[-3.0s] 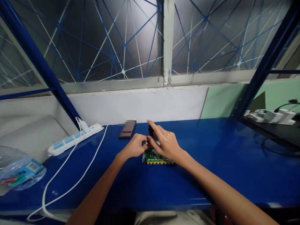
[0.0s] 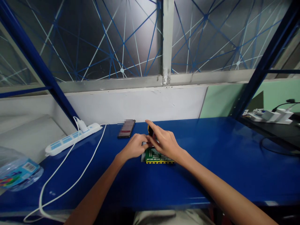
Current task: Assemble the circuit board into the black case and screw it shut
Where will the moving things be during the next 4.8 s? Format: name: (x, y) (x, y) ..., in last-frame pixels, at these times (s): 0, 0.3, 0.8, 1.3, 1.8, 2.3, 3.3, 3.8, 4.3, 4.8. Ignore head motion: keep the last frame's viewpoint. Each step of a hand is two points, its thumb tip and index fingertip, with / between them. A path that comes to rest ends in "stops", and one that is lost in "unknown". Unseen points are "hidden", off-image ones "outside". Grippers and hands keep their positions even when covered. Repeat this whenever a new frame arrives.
black and yellow screwdriver: (150, 131) (151, 130) (177, 120) (182, 134) (181, 132) stops
green circuit board: (157, 157) (158, 158) (160, 156) (162, 157) (163, 157) (162, 152) (156, 140) stops
left hand: (151, 143)/(152, 149) (151, 143)/(152, 148) (152, 148)/(156, 147) (155, 147)/(156, 151) (157, 145)/(159, 147) (156, 142)/(159, 142) (147, 136)/(149, 131) (147, 139)/(148, 135) stops
right hand: (151, 136)/(147, 121) (151, 136)/(149, 120) (176, 122)/(178, 109) (180, 135)/(178, 127) (171, 134)/(171, 133) (168, 147)/(168, 147) (167, 138)/(167, 134) stops

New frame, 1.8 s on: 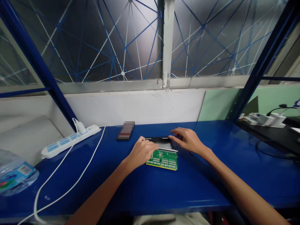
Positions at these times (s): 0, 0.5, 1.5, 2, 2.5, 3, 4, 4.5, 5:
green circuit board: (163, 159) (162, 155) (156, 143) (156, 144) (156, 144) (155, 144) (156, 148) stops
left hand: (157, 147)/(159, 150) (156, 144)/(159, 145) (147, 138)/(149, 133) (147, 141)/(148, 138) (146, 141)/(148, 137) (146, 141)/(148, 137) (147, 147)/(151, 143) (148, 147)/(152, 142) (146, 145)/(149, 138)
right hand: (171, 137)/(171, 135) (168, 149)/(168, 149) (167, 140)/(167, 137) (167, 141)/(166, 137) (166, 141)/(165, 137) (166, 142)/(165, 137) (168, 145)/(166, 141) stops

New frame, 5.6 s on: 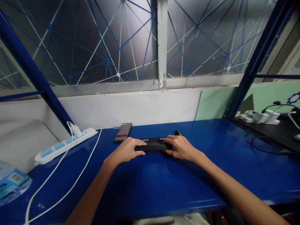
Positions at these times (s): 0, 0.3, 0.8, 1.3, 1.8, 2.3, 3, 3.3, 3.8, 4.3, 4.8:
left hand: (145, 154)/(148, 147) (145, 157)/(148, 148) (145, 158)/(149, 148) (145, 157)/(147, 147) (141, 159)/(143, 144) (141, 160)/(142, 146) stops
right hand: (167, 150)/(165, 145) (167, 156)/(165, 146) (167, 158)/(164, 145) stops

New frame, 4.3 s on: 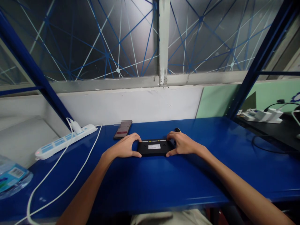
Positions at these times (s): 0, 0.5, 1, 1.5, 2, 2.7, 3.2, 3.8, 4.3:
black and yellow screwdriver: (177, 130) (177, 130) (177, 130) (177, 130) (177, 130) (180, 135) (181, 129) (184, 122) (183, 123)
left hand: (141, 156)/(141, 144) (141, 155)/(142, 144) (141, 155)/(141, 143) (142, 154)/(142, 143) (143, 154)/(145, 141) (147, 159)/(151, 141) (165, 158)/(164, 143) (174, 160)/(169, 143) (174, 161)/(169, 143)
right hand: (167, 157)/(168, 143) (167, 156)/(167, 142) (166, 156)/(167, 142) (167, 156)/(167, 142) (167, 154)/(166, 140) (176, 129)/(178, 125) (178, 123)/(179, 125) (184, 116)/(183, 117) (183, 118)/(183, 118)

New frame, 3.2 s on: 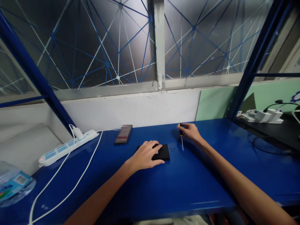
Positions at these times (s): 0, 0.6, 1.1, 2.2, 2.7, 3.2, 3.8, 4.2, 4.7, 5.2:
black and yellow screwdriver: (180, 132) (182, 125) (182, 126) (177, 127) (175, 127) (176, 125) (180, 124) (183, 121) stops
black case: (155, 153) (152, 154) (151, 154) (151, 154) (151, 154) (152, 154) (152, 154) (153, 146) stops
small black screw: hidden hidden (175, 144) (167, 147) (166, 149) (164, 145) (166, 143) (166, 136) (164, 134) (164, 135)
left hand: (165, 162)/(164, 147) (174, 163)/(169, 146) (174, 165)/(169, 147) (169, 153)/(168, 152) (169, 152)/(167, 152) (167, 147)/(167, 148) (170, 164)/(168, 143) (167, 152)/(164, 137) stops
right hand: (177, 126)/(179, 128) (182, 120)/(182, 120) (181, 121)/(182, 121) (177, 121)/(177, 122) (175, 122)/(175, 122) (178, 122)/(177, 119) (181, 119)/(181, 118) (186, 117)/(187, 117) stops

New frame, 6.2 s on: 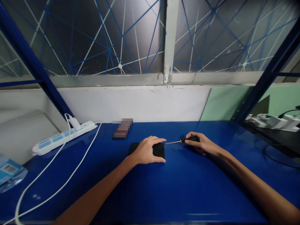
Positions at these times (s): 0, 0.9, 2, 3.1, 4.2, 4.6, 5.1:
black and yellow screwdriver: (187, 141) (186, 145) (184, 145) (187, 142) (180, 135) stops
black case: (148, 151) (148, 150) (148, 150) (150, 148) (146, 142) stops
left hand: (167, 164)/(168, 142) (165, 164)/(165, 139) (161, 162)/(163, 140) (163, 158)/(166, 138) (164, 152)/(158, 135) (163, 149)/(159, 133) (163, 148)/(159, 133)
right hand: (185, 141)/(187, 142) (187, 146)/(188, 145) (188, 150)/(186, 145) (188, 143)/(187, 140) (180, 136)/(182, 138) (179, 137)/(182, 135) (179, 133)/(181, 135)

